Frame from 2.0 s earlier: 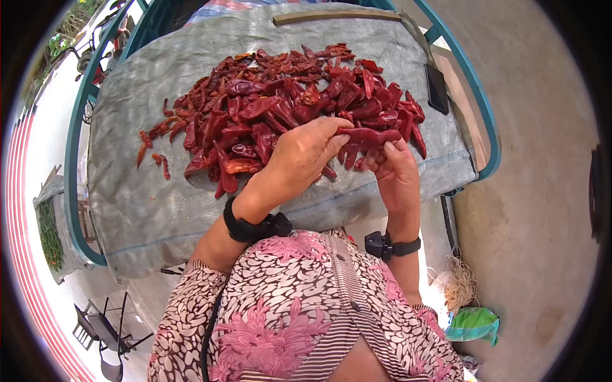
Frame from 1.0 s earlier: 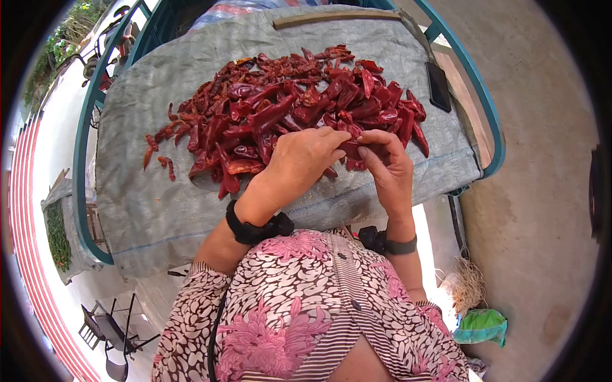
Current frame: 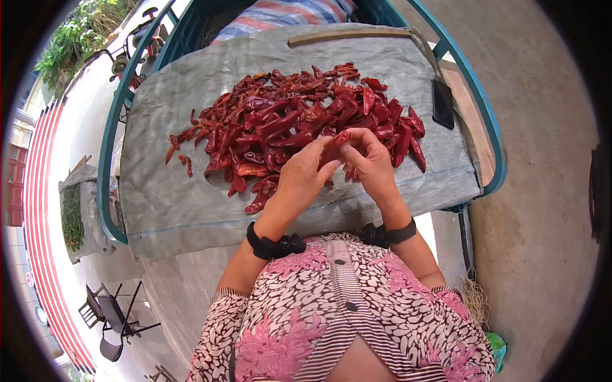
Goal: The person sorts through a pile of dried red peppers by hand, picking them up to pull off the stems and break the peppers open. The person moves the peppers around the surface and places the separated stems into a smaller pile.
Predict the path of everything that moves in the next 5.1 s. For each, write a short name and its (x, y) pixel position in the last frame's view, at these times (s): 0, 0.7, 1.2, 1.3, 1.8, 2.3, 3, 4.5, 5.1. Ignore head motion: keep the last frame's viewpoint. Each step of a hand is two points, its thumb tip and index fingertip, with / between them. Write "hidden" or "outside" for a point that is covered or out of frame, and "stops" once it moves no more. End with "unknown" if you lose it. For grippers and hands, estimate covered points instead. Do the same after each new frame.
bright red tapered pepper: hidden hidden hidden hidden hidden hidden (352, 145) (343, 145) (300, 125)
left hand: (334, 160)/(329, 142) (328, 151)/(330, 132) (333, 153)/(336, 133) (331, 151)/(336, 132) (339, 147)/(339, 125) (301, 126)/(288, 107) (340, 149)/(330, 118) (322, 138)/(314, 111) (309, 136)/(296, 103)
right hand: (343, 145)/(342, 135) (375, 127)/(373, 113) (369, 130)/(368, 117) (370, 130)/(369, 118) (363, 131)/(364, 119) (345, 140)/(345, 123) (366, 126)/(366, 115) (344, 135)/(347, 128) (377, 143)/(376, 129)

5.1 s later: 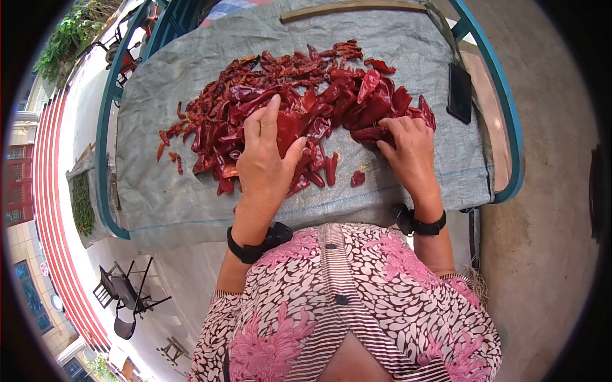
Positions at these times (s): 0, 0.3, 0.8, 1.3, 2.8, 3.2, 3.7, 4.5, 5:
bright red tapered pepper: (288, 129) (284, 125) (276, 119) stops
left hand: (300, 139)/(282, 101) (314, 145)/(316, 119) (317, 155)/(318, 127) (320, 151)/(319, 125) (317, 150)/(310, 118) (321, 150)/(321, 132) (313, 146)/(313, 123) (318, 146)/(312, 121) (324, 144)/(327, 127)
right hand: (384, 140)/(384, 125) (385, 137)/(385, 126) (368, 132)/(367, 117) (381, 124)/(389, 115) (361, 120)/(364, 106) (349, 139)/(348, 130) (364, 112)/(356, 105) (354, 111)/(353, 89) (366, 111)/(364, 91)

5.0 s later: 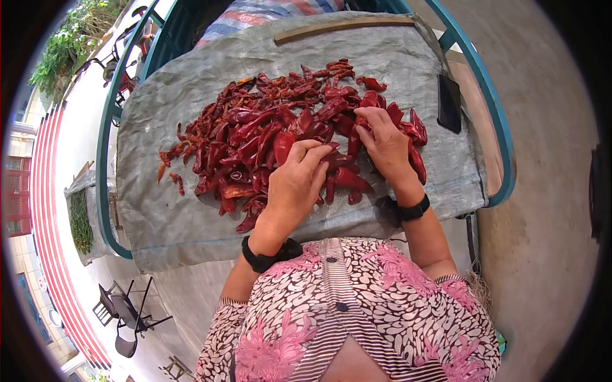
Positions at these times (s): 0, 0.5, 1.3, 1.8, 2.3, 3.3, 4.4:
left hand: (324, 164)/(327, 148) (337, 171)/(328, 138) (297, 154)/(288, 122) (338, 171)/(328, 139) (317, 168)/(316, 142) (312, 169)/(313, 144) (310, 173)/(303, 145)
right hand: (361, 129)/(359, 111) (360, 145)/(357, 131) (342, 132)/(340, 114) (343, 164)/(340, 147) (358, 123)/(358, 102) (343, 118)/(340, 106) (349, 119)/(345, 109)

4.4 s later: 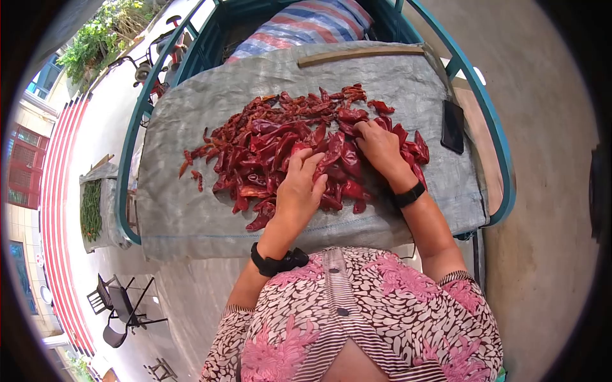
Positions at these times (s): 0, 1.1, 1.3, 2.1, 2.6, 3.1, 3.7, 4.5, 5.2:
broad flat red pepper: hidden hidden hidden hidden hidden hidden hidden (352, 117) (331, 153)
left hand: (323, 179)/(319, 154) (327, 163)/(326, 144) (328, 162)/(328, 144) (326, 157)/(330, 140) (314, 155)/(314, 145) (310, 142)/(307, 135) (315, 145)/(315, 130) (318, 145)/(317, 132) (334, 154)/(333, 139)
right hand: (362, 137)/(358, 128) (358, 121)/(352, 109) (357, 119)/(352, 109) (334, 162)/(335, 159) (346, 123)/(341, 115) (335, 141)/(334, 130) (363, 131)/(368, 114) (358, 127)/(363, 117) (341, 161)/(345, 157)

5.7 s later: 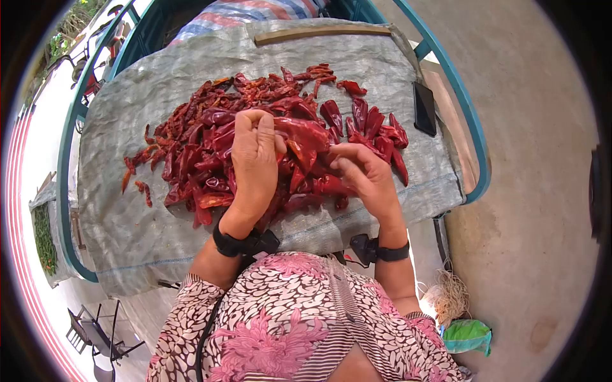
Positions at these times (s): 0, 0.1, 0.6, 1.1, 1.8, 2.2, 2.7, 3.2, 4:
broad flat red pepper: (301, 131) (296, 109) (291, 104) (291, 104) (291, 104) hidden hidden hidden hidden
wrinkled dark red pepper: (332, 116) (332, 116) (331, 112) (320, 159) (319, 130) hidden hidden hidden hidden
plump dark red pepper: hidden hidden hidden (383, 155) (383, 140) (338, 159) (329, 141) hidden hidden
left hand: (270, 118)/(272, 119) (271, 112)/(268, 109) (305, 135)/(296, 107) (312, 134)/(310, 133) (302, 121)/(298, 106) (338, 154)/(335, 141) (312, 131)/(300, 100) (352, 167)/(352, 149) (339, 150)/(335, 129)
right hand: (339, 164)/(334, 149) (354, 140)/(355, 126) (343, 123)/(347, 109) (328, 179)/(332, 156) (375, 152)/(379, 140) (348, 173)/(351, 164) (365, 167)/(380, 163) (360, 178)/(365, 171) (361, 180)/(364, 169)

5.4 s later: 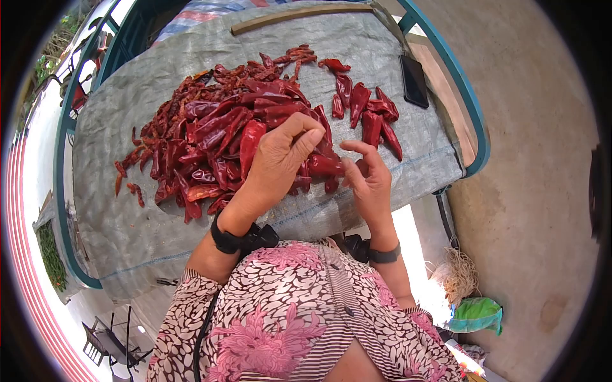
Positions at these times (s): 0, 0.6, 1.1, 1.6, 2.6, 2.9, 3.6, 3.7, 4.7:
wide dark red pepper: (371, 129) (370, 130) (327, 159) (320, 136) hidden hidden hidden hidden hidden
slender pointed red pepper: (391, 140) (391, 140) (391, 140) (389, 136) (387, 131) (386, 129) hidden hidden hidden
left hand: (317, 133)/(319, 134) (317, 139)/(319, 121) (323, 143)/(325, 140) (314, 146)/(316, 111) (325, 145)/(321, 111) (334, 157)/(339, 132) (321, 137)/(312, 112) (320, 139)/(306, 101) (335, 169)/(327, 161)
right hand: (343, 163)/(344, 148) (372, 145)/(383, 132) (336, 168)/(337, 157) (369, 141)/(379, 126) (389, 140)/(396, 126) (389, 140)/(394, 124) (351, 143)/(350, 121) (349, 126)/(351, 105) (335, 148)/(336, 146)

